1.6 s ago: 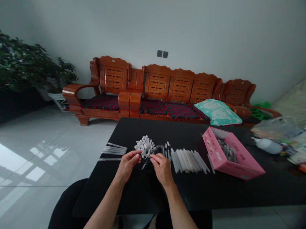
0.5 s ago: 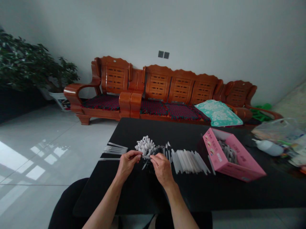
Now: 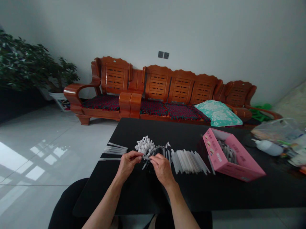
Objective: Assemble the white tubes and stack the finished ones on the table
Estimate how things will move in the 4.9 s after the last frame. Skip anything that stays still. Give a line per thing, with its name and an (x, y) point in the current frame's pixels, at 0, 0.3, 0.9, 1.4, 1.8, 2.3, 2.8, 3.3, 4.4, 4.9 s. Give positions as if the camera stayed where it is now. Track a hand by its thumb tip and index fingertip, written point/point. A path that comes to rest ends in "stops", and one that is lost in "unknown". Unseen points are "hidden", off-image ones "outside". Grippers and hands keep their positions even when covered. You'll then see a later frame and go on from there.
translucent white pen tube: (153, 159) (153, 160) (153, 160) (153, 161) (152, 161) (153, 160) (152, 160) (153, 161) (162, 163) (161, 159)
left hand: (143, 157)/(144, 155) (140, 152)/(142, 156) (142, 153)/(141, 160) (142, 152)/(141, 160) (142, 153)/(142, 158) (143, 154)/(143, 155) (144, 156)/(142, 158) (143, 155)/(141, 161) (142, 158)/(140, 160) (140, 158)/(139, 156)
right hand: (152, 160)/(148, 160) (153, 160)/(149, 161) (152, 160)/(148, 163) (152, 161)/(148, 163) (152, 160)/(148, 162) (152, 160)/(148, 162) (152, 160)/(148, 163) (152, 161)/(148, 164) (164, 156)/(164, 158) (164, 156)/(164, 158)

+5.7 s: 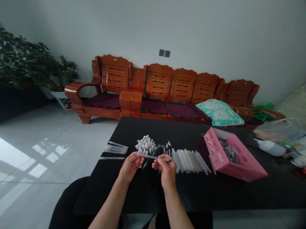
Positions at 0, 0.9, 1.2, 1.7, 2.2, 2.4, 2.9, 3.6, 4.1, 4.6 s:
translucent white pen tube: (156, 158) (147, 163) (147, 163) (143, 163) (120, 157) (113, 155) (114, 155) hidden hidden hidden
translucent white pen tube: hidden hidden hidden hidden hidden hidden (174, 157) (171, 155) (165, 152) (166, 156)
right hand: (159, 158)/(160, 157) (148, 164)/(146, 168) (148, 163)/(146, 172) (147, 164)/(145, 167) (153, 164)/(150, 166) (155, 164)/(152, 168) (172, 164)/(172, 166) (173, 161)/(172, 162) (171, 158)/(172, 157) (173, 159)/(174, 160)

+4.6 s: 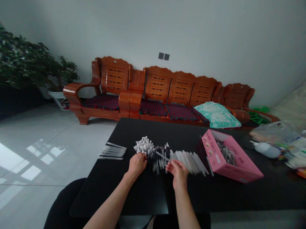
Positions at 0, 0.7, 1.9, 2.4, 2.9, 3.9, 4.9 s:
translucent white pen tube: (164, 157) (160, 155) (161, 141) (154, 143) (153, 144) (159, 143) (153, 144)
thin pen refill: (149, 159) (147, 156) (147, 155) (147, 148) hidden hidden hidden
small black pen tip: hidden hidden hidden hidden hidden (146, 156) (145, 149)
left hand: (145, 160)/(146, 160) (147, 154)/(147, 155) (149, 156)/(148, 160) (146, 147)/(146, 152) (144, 142)/(148, 143) (146, 157)/(149, 155) (145, 148)/(145, 147)
right hand: (171, 160)/(172, 161) (160, 163)/(159, 160) (157, 144)/(159, 145) (150, 146)/(150, 146) (147, 148)/(147, 149) (157, 144)/(157, 144) (151, 146)/(151, 146)

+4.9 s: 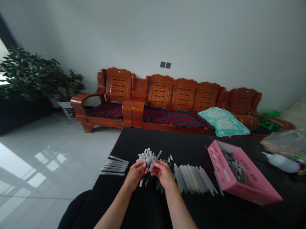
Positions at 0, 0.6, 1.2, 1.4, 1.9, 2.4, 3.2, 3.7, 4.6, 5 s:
left hand: (147, 165)/(147, 163) (147, 168)/(147, 165) (147, 169)/(147, 169) (148, 169)/(147, 169) (149, 168)/(148, 168) (150, 164)/(150, 171) (149, 165)/(149, 172) (150, 168)/(148, 174) stops

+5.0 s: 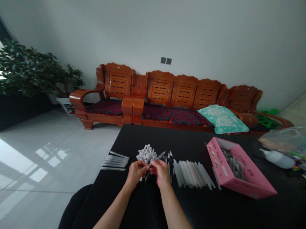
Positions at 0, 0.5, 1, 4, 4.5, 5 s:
translucent white pen tube: (158, 158) (158, 158) (159, 157) (156, 170) (152, 169) (146, 166)
small white pen cap: hidden hidden (147, 160) (140, 155) stops
left hand: (150, 165)/(147, 168) (149, 163)/(148, 169) (147, 163)/(148, 161) (139, 156)/(140, 153) (139, 154)/(140, 152) (141, 154)/(142, 153)
right hand: (152, 161)/(153, 163) (152, 161)/(154, 163) (154, 157)/(156, 160) (154, 168)/(150, 173) (151, 168)/(151, 177) (147, 166)/(145, 172)

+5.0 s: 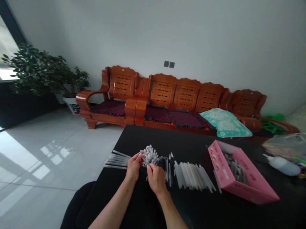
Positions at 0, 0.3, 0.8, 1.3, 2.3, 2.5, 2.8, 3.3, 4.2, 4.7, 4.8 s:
translucent white pen tube: (148, 164) (148, 164) (136, 159) (117, 167) (118, 164) stops
translucent white pen tube: hidden hidden hidden hidden (177, 170) (177, 169) (177, 169) (170, 164) (169, 166) (178, 154) (178, 154)
small white pen cap: (143, 155) (144, 156) (129, 154) hidden hidden hidden hidden hidden hidden hidden hidden
left hand: (144, 154)/(144, 152) (144, 153)/(145, 151) (129, 151)/(128, 150) (107, 162)/(107, 163) (122, 163)/(123, 158) (127, 163)/(129, 158) (139, 167)/(142, 163) (150, 169)/(151, 170) (149, 168)/(149, 169) (151, 168)/(152, 169) (151, 168)/(152, 169)
right hand: (149, 165)/(147, 171) (149, 163)/(147, 172) (149, 163)/(148, 171) (155, 166)/(153, 169) (178, 176)/(179, 176) (178, 176)/(178, 176) (178, 173)/(178, 176) (169, 167)/(169, 168) (168, 166)/(169, 167) (174, 154)/(175, 155) (174, 154)/(175, 155)

